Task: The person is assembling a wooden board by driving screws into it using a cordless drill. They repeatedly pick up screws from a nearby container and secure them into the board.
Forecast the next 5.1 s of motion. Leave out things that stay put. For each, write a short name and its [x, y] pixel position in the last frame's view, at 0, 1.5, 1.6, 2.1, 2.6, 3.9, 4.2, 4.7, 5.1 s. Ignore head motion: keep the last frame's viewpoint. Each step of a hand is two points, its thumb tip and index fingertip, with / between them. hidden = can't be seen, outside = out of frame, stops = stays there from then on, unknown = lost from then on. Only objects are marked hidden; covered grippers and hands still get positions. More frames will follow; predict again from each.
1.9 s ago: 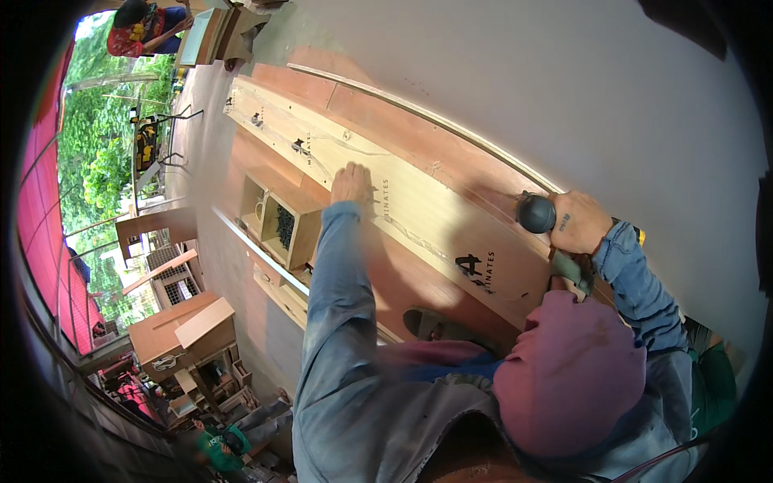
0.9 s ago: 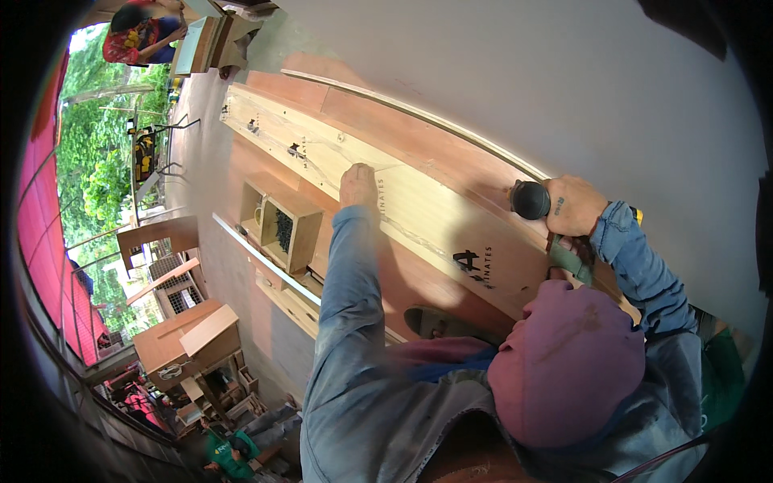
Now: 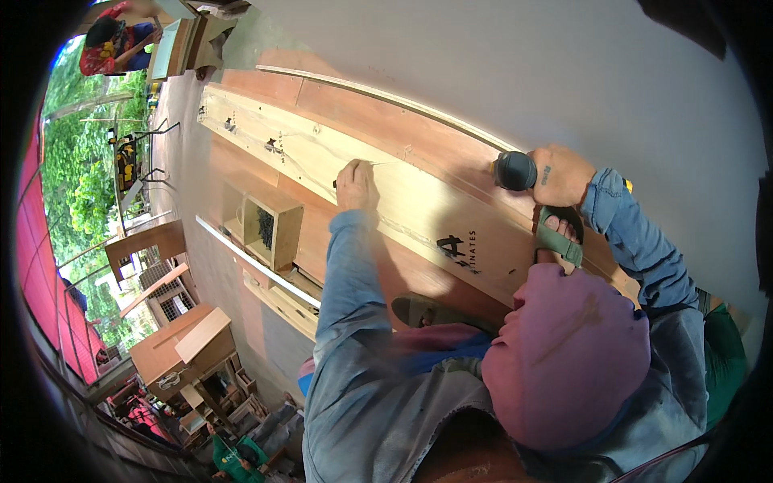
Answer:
grey and yellow cordless drill: [516, 171] [519, 162] [525, 163] [528, 160] [528, 162] [507, 161] [518, 165] [505, 146] [497, 164]
wooden box of screws: [261, 223] [261, 223] [261, 223] [261, 223] [261, 223] [265, 230] [304, 254] stops
left hand: [367, 169]/[365, 164] [414, 199]/[414, 194] [411, 200]/[412, 192] [376, 197]/[361, 209] [381, 163]/[372, 164] [300, 245]/[295, 240] [333, 267]/[331, 272] [330, 247]/[326, 246] [299, 257]/[308, 256]
right hand: [529, 188]/[537, 183] [528, 180]/[536, 173] [528, 190]/[533, 179] [549, 181]/[544, 171] [549, 180]/[545, 171] [536, 182]/[528, 170] [543, 181]/[536, 170] [534, 168]/[530, 159] [526, 165]/[518, 154]

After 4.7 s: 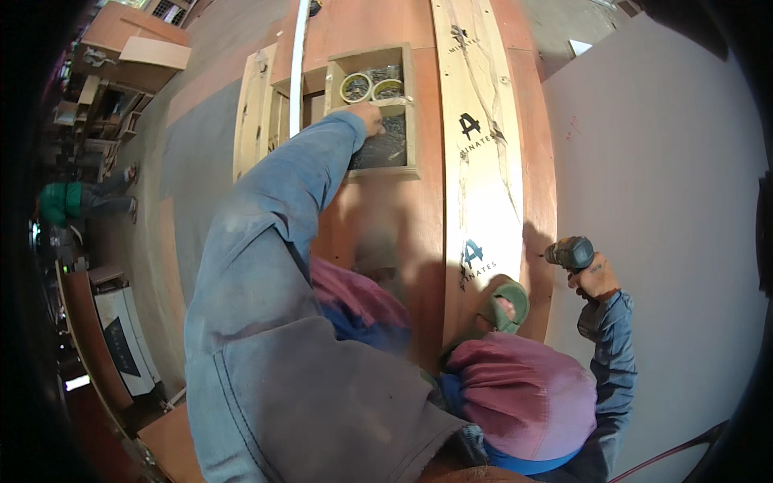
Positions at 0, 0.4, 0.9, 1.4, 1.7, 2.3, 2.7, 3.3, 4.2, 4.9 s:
grey and yellow cordless drill: [574, 254] [560, 254] [558, 263] [565, 277] [559, 276] [569, 266] [563, 270] [575, 280] [540, 258] [541, 263]
black screw: hidden hidden hidden hidden hidden hidden hidden [454, 190] [466, 226] [467, 230]
left hand: [379, 131]/[376, 126] [369, 107]/[371, 115] [367, 110]/[371, 108] [392, 136]/[392, 133] [395, 143]/[395, 140] [398, 164]/[397, 161] [395, 160]/[396, 159] [449, 193]/[455, 188] [460, 228]/[466, 222] [462, 232]/[466, 228]
right hand: [572, 281]/[573, 275] [573, 275]/[572, 265] [566, 279]/[564, 268] [564, 303]/[566, 291] [562, 298]/[565, 288] [567, 293]/[568, 285] [563, 296]/[565, 278] [560, 311]/[562, 289] [531, 298]/[525, 272] [538, 315]/[533, 294]

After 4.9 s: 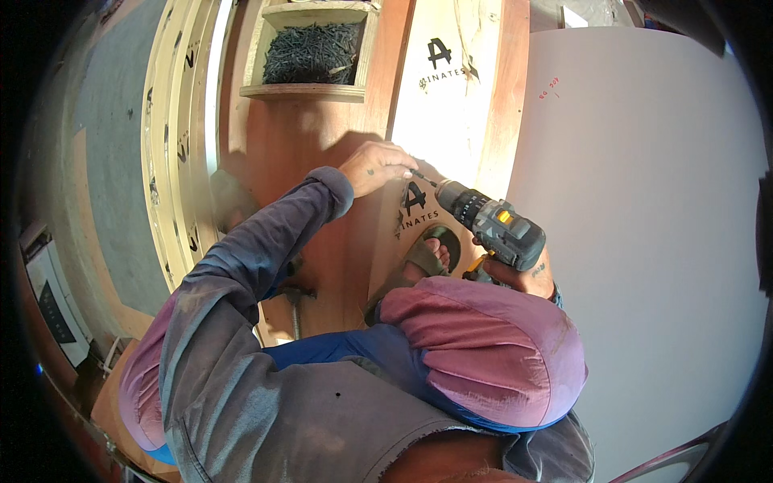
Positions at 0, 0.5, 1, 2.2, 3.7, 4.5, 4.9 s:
grey and yellow cordless drill: [500, 231] [469, 146] [445, 107] [445, 136] [466, 164] [455, 140] [451, 122]
black screw: [414, 173] [395, 136] hidden hidden [403, 128] stops
left hand: [407, 174]/[412, 170] [399, 143]/[405, 137] [387, 122]/[403, 116] [386, 129]/[393, 115] [393, 133]/[381, 123] [392, 127]/[399, 120] [395, 130]/[400, 123]
right hand: [489, 287]/[486, 263] [472, 190]/[473, 152] [456, 150]/[457, 125] [459, 166]/[468, 147] [469, 196]/[472, 160] [466, 171]/[465, 142] [467, 154]/[465, 132]

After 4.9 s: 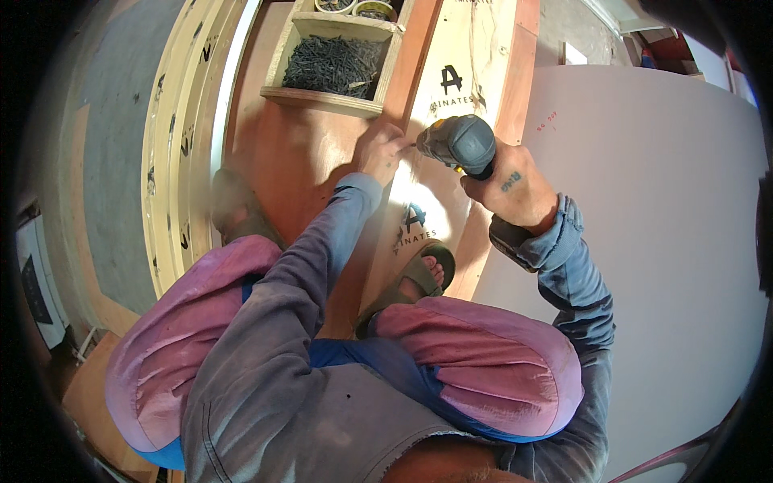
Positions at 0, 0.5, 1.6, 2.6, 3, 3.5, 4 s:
grey and yellow cordless drill: [463, 145] [462, 138] [453, 130] hidden hidden [423, 151] [428, 144]
left hand: [400, 148]/[405, 142] [402, 151]/[404, 145] [530, 21]/outside [495, 95]/[475, 95] [471, 132]/[461, 141] [480, 176]/[467, 174] [485, 169]/[475, 164]
right hand: [474, 175]/[474, 155] [474, 173]/[471, 152] [452, 161]/[452, 149] [458, 161]/[450, 155] [437, 199]/[433, 186] [433, 209]/[443, 208] [428, 210]/[438, 198]

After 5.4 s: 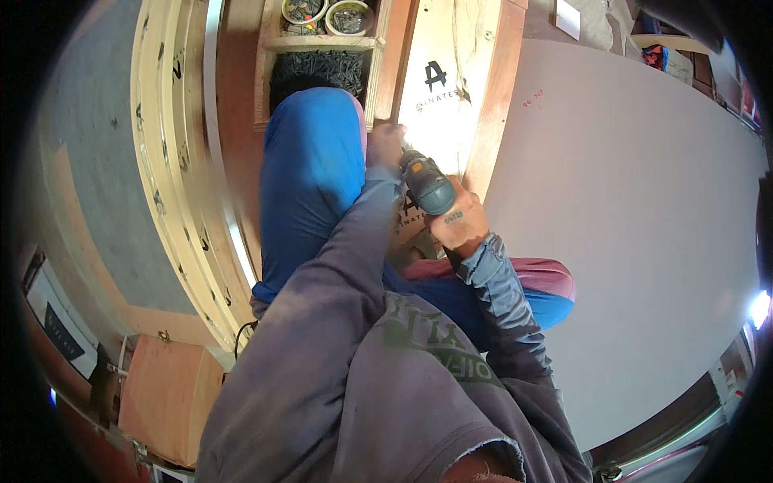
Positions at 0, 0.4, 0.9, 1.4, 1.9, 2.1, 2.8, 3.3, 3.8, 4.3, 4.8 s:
grey and yellow cordless drill: [429, 185] [427, 185] [418, 177] [414, 163] [413, 156] [409, 158] [590, 272] [572, 306] [570, 309] [569, 315] [575, 317]
left hand: [402, 131]/[393, 129] [401, 133]/[397, 130] [438, 173]/[439, 177] [453, 188]/[449, 190] [451, 178]/[446, 183] [447, 174]/[443, 180] [391, 139]/[381, 135] [395, 129]/[385, 131] [338, 72]/[336, 68] [328, 68]/[330, 62] [339, 36]/[348, 29]
right hand: [429, 212]/[433, 188] [427, 211]/[436, 188] [419, 208]/[425, 191] [416, 223]/[421, 204] [413, 220]/[418, 192] [414, 220]/[418, 200] [585, 267]/[600, 229] [599, 307]/[611, 265] [590, 306]/[605, 264] [592, 313]/[599, 260] [580, 316]/[595, 269]

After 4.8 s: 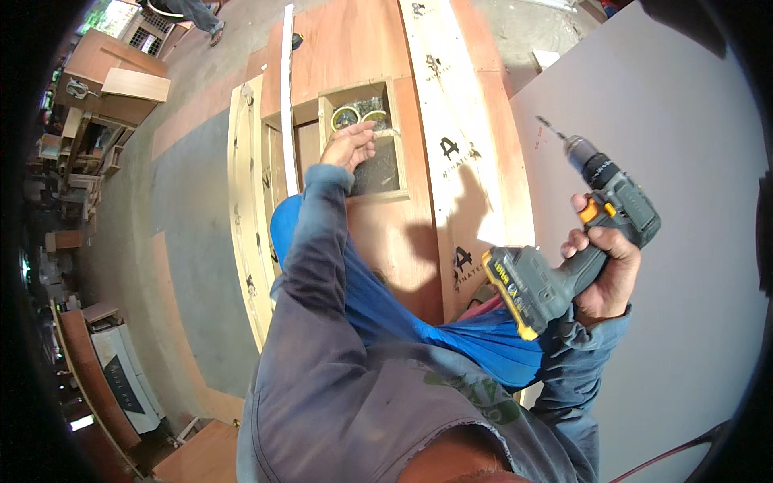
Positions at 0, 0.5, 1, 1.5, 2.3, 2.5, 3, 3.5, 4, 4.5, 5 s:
grey and yellow cordless drill: [598, 248] [553, 225] [551, 227] [548, 228] [545, 221] [550, 196] [555, 184] [526, 179] [517, 181] [518, 181] [513, 183]
black screw: [374, 130] [455, 140] [464, 145] [464, 148] [457, 150] [448, 136] [502, 182] [490, 190] hidden hidden hidden
left hand: [365, 131]/[370, 126] [423, 129]/[430, 124] [432, 130]/[438, 129] [437, 134]/[442, 133] [432, 136]/[441, 133] [433, 131]/[446, 129] [499, 185]/[503, 184] [494, 194]/[487, 194] [484, 198]/[480, 193] [540, 108]/[541, 106] [609, 100]/[602, 105]
right hand: [593, 235]/[589, 194] [539, 259]/[530, 206] [537, 257]/[531, 206] [526, 259]/[521, 209] [526, 259]/[518, 205] [534, 236]/[519, 181] [556, 217]/[558, 212] [530, 203]/[536, 206] [527, 207]/[530, 203] [533, 210]/[535, 208] [526, 209]/[528, 208]

